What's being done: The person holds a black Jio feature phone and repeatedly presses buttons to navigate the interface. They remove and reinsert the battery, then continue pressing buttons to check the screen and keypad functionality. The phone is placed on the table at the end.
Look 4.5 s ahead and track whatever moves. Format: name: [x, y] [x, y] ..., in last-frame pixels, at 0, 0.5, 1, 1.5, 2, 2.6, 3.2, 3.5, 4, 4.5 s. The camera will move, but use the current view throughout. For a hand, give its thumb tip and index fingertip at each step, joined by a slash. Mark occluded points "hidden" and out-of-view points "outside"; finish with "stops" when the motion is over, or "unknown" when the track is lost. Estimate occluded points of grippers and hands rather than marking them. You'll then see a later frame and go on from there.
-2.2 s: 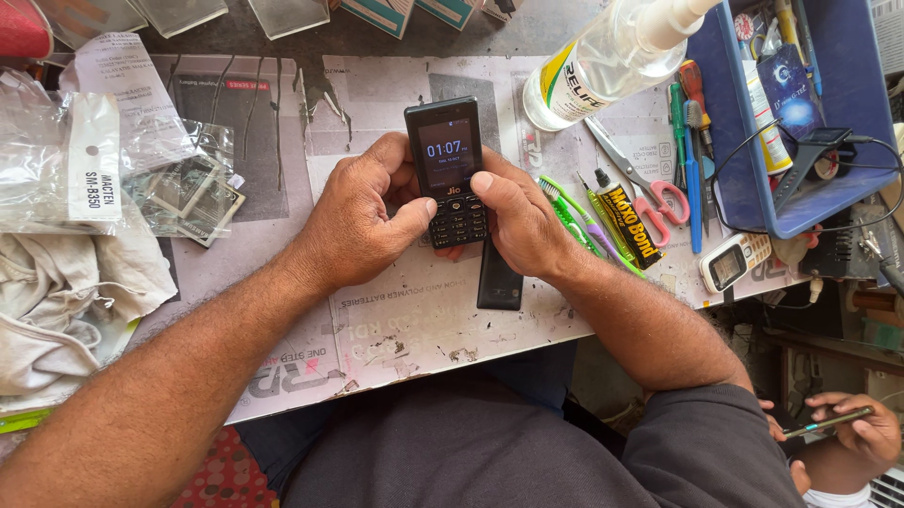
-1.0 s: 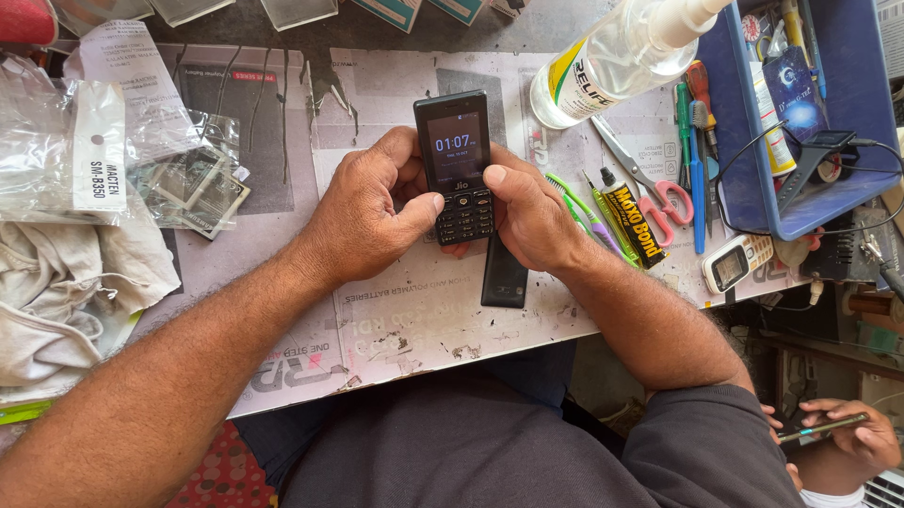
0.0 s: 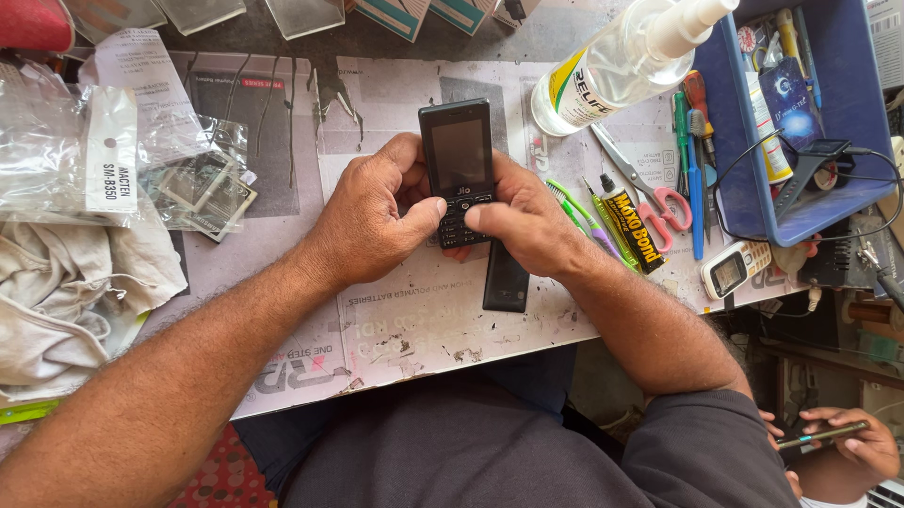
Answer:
black Jio feature phone: [460, 174] [434, 155] [427, 180] [421, 161] [412, 148] [410, 149] [413, 152] [414, 156] [415, 159] [406, 152]
black phone battery: hidden hidden [422, 198] [415, 184] [406, 172] [411, 183] [412, 183] [409, 184] stops
left hand: [435, 208]/[442, 168] [444, 189]/[445, 119] [402, 163]/[449, 193] [404, 135]/[451, 166] [397, 121]/[442, 161] [388, 122]/[432, 158] [381, 125]/[433, 152] [385, 129]/[437, 160] [386, 132]/[431, 169] [376, 122]/[425, 159]
right hand: [474, 214]/[446, 168] [435, 235]/[448, 153] [455, 203]/[458, 169] [447, 185]/[450, 152] [429, 172]/[441, 137] [429, 192]/[469, 178] [428, 182]/[439, 145] [429, 181]/[437, 147] [422, 180]/[428, 154] [422, 172]/[430, 145]

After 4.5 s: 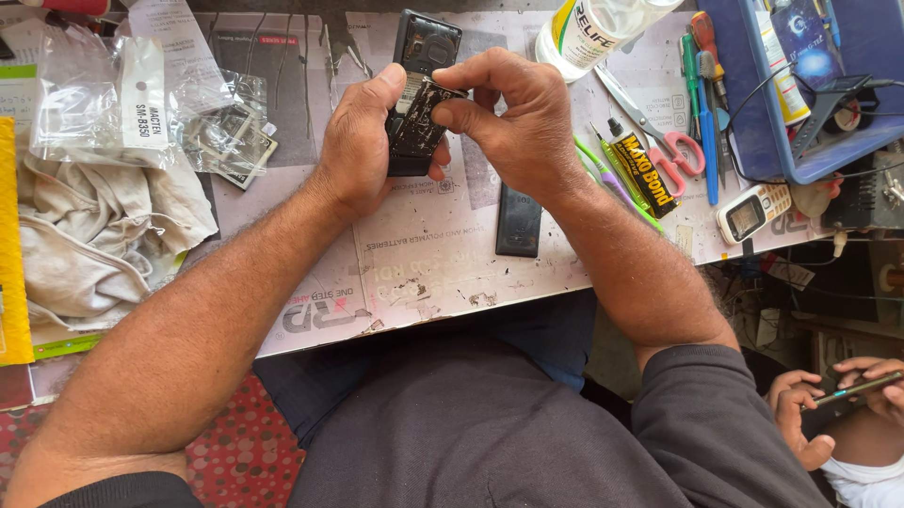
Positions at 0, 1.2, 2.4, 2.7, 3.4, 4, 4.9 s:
black Jio feature phone: [418, 95] [408, 88] [437, 75] [445, 63] [455, 47] [453, 47] [445, 48]
left hand: [388, 63]/[437, 103] [382, 62]/[436, 74] [405, 116]/[414, 57] [416, 134]/[434, 79] [416, 140]/[436, 90] [415, 131]/[434, 95] [410, 124]/[424, 101]
right hand: [434, 114]/[441, 84] [422, 94]/[446, 86] [461, 110]/[436, 83] [467, 106]/[444, 72] [472, 89]/[453, 60] [471, 96]/[453, 59] [463, 107]/[436, 70]

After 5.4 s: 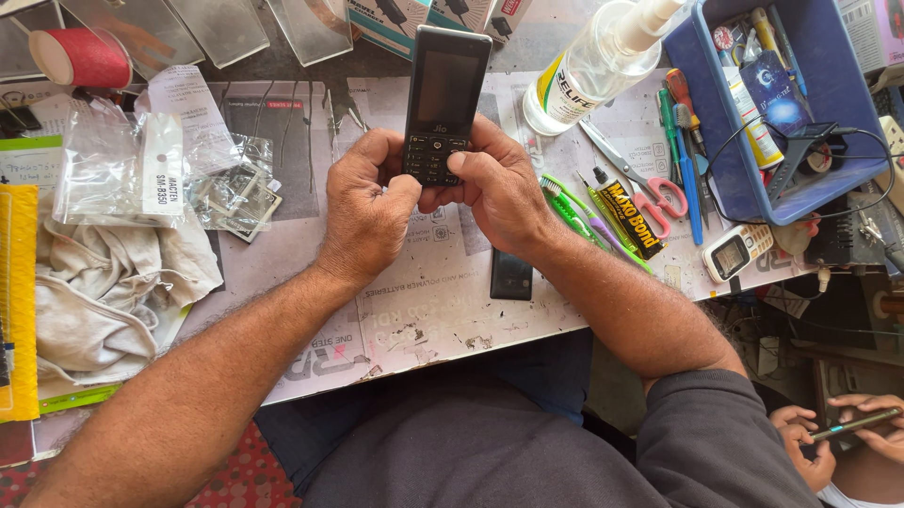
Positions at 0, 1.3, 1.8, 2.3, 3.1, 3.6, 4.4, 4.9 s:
right hand: [456, 158]/[428, 129] [461, 156]/[434, 139] [460, 155]/[435, 139] [461, 155]/[436, 139] [470, 157]/[435, 130] [494, 106]/[435, 116] [489, 98]/[429, 124] [492, 98]/[423, 121]

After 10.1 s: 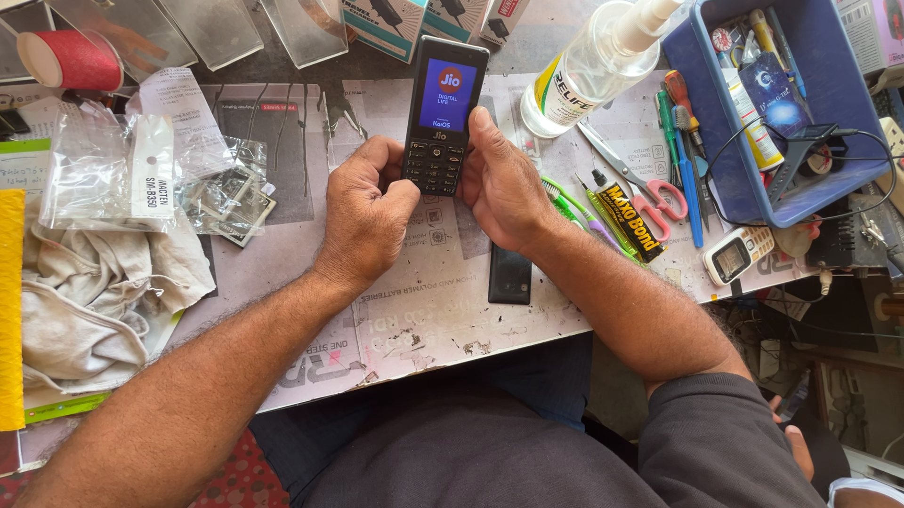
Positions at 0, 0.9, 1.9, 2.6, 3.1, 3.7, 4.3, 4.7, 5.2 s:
black Jio feature phone: [442, 119] [446, 119] [452, 124] [455, 123] [458, 123] [460, 125] stops
left hand: [408, 186]/[418, 175] [409, 186]/[419, 175] [415, 190]/[425, 176] [417, 189]/[426, 177] [419, 191]/[427, 177] [422, 193]/[430, 181] [423, 198]/[429, 184] stops
right hand: [485, 112]/[435, 133] [488, 110]/[433, 128] [483, 118]/[432, 136] [475, 123]/[435, 141] [477, 124]/[435, 144] [477, 127]/[435, 146] [478, 131]/[433, 149] [477, 137]/[433, 154] [474, 140]/[435, 149]

